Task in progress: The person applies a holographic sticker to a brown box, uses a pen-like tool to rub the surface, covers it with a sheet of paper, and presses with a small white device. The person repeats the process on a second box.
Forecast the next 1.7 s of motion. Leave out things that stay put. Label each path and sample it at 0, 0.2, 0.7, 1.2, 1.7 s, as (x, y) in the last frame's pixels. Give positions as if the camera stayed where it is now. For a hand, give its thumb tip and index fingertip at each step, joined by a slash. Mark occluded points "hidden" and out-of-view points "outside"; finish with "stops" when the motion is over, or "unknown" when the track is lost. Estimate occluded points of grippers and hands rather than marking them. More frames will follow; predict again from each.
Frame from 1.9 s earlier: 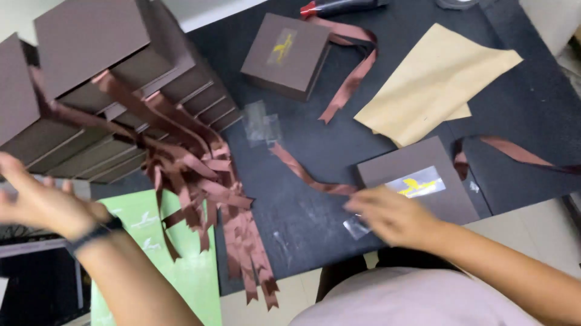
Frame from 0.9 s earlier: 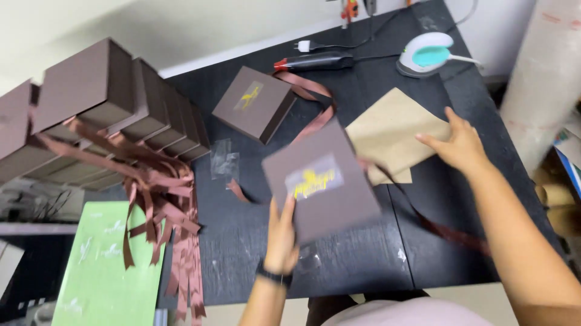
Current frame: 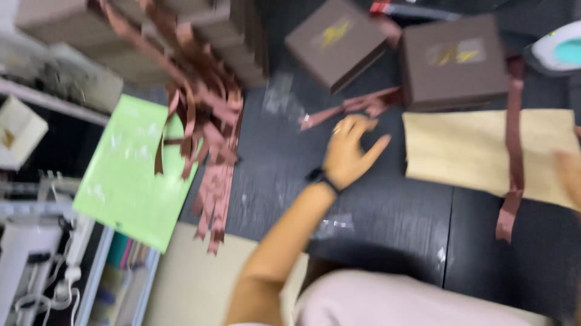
tan sheet of paper: (490, 152) (466, 144) stops
clear plastic film scrap: (334, 225) (334, 225) (306, 162) (278, 102) (276, 98)
left hand: (384, 143)/(371, 130) (334, 256)/(327, 207) (324, 238)/(326, 227) (282, 108)/(265, 96) (154, 24)/(135, 21)
right hand: (532, 152)/(550, 147) (400, 148)/(398, 134) (297, 124)/(278, 99) (286, 97)/(290, 92) outside

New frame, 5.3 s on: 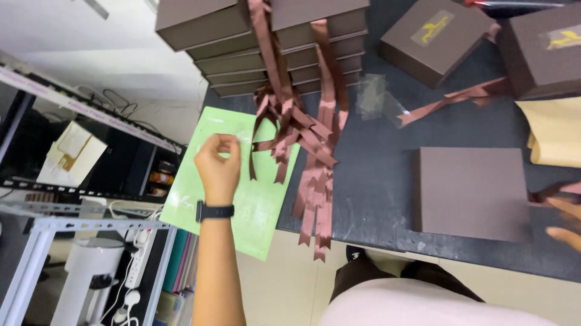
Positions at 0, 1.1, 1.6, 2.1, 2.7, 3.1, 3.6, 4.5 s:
brown gift box with ribbon: (472, 193) (472, 193) (471, 184) (481, 185) (509, 193) (530, 187) (470, 203) (512, 173)
clear sticker with gold logo: (236, 139) (498, 169) (495, 173) (503, 180) outside outside outside (499, 183)
left hand: (232, 142)/(237, 144) (454, 171)/(453, 169) (458, 180)/(453, 180) (471, 182)/(466, 182) (503, 134)/(489, 148) (576, 136)/(536, 139) (566, 192)/(558, 181) (472, 178)/(469, 174)
right hand: (546, 229)/(548, 197) (514, 185)/(520, 165) (511, 189)/(524, 185) (525, 196)/(547, 202) outside outside unknown

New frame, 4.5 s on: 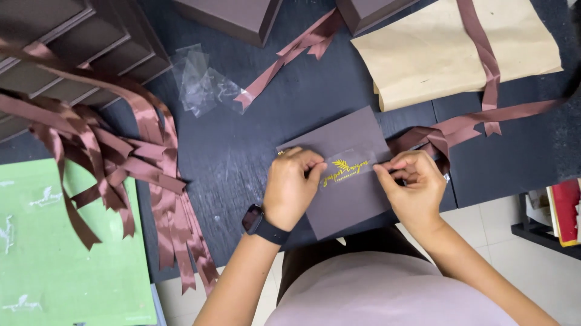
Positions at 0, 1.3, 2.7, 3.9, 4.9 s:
clear sticker with gold logo: (349, 168) (347, 167) (354, 168) (368, 169) hidden
tan sheet of paper: (456, 53) (456, 53) (459, 45) (575, 297) (412, 158)
left hand: (325, 165)/(321, 163) (324, 161)/(321, 159) (333, 190)/(344, 177) (368, 222)/(344, 162) (342, 196)/(343, 168)
right hand: (378, 165)/(397, 168) (374, 163)/(396, 159) (384, 124)/(401, 118) outside (416, 92)/(413, 82)

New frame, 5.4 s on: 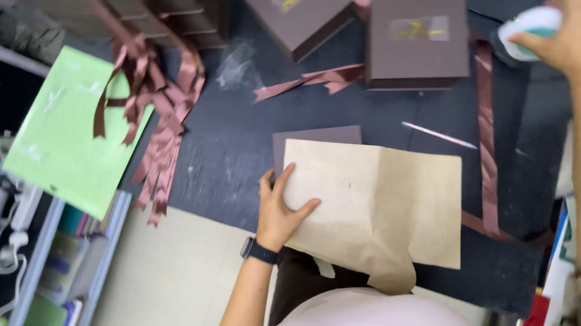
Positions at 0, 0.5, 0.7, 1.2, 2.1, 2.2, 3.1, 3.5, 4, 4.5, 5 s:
tan sheet of paper: (374, 204) (358, 212) (349, 217) (333, 221) (337, 223) (337, 227) (335, 226) (338, 224) (343, 229) (344, 230) (350, 232)
small white and teal mini iron: (531, 34) (415, 112) (303, 186) (279, 181) (286, 179) (291, 184) (314, 183) (318, 178) (298, 185) (295, 183) (298, 194)
left hand: (316, 203)/(292, 166) (313, 210)/(286, 157) (312, 211)/(283, 157) (304, 211)/(277, 158) (309, 214)/(280, 158) (309, 214)/(279, 158) (306, 212)/(278, 156) (307, 212)/(279, 156) (309, 215)/(281, 157) (306, 204)/(284, 159) (310, 209)/(288, 156)
right hand: (508, 35)/(548, 5) (410, 113)/(443, 91) (301, 177)/(329, 163) (283, 164)/(313, 157) (289, 163)/(318, 155) (291, 161)/(321, 154) (313, 156)/(344, 151) (315, 155)/(345, 151) (294, 167)/(324, 160) (289, 164)/(319, 156) (287, 176)/(318, 163)

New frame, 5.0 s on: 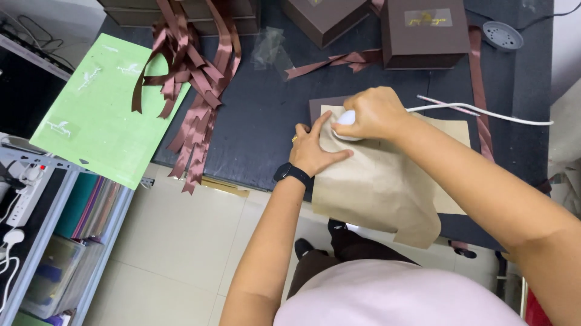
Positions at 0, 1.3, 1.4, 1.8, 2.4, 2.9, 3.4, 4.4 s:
small white and teal mini iron: (351, 124) (355, 123) (353, 113) (369, 119) (378, 114) (374, 119) (345, 114) (349, 117)
right hand: (329, 126)/(355, 116) (332, 124)/(356, 115) (335, 114)/(359, 108) (349, 115)/(373, 109) (359, 111)/(384, 107) (357, 121)/(381, 111) (327, 123)/(350, 112) (328, 119)/(352, 111)

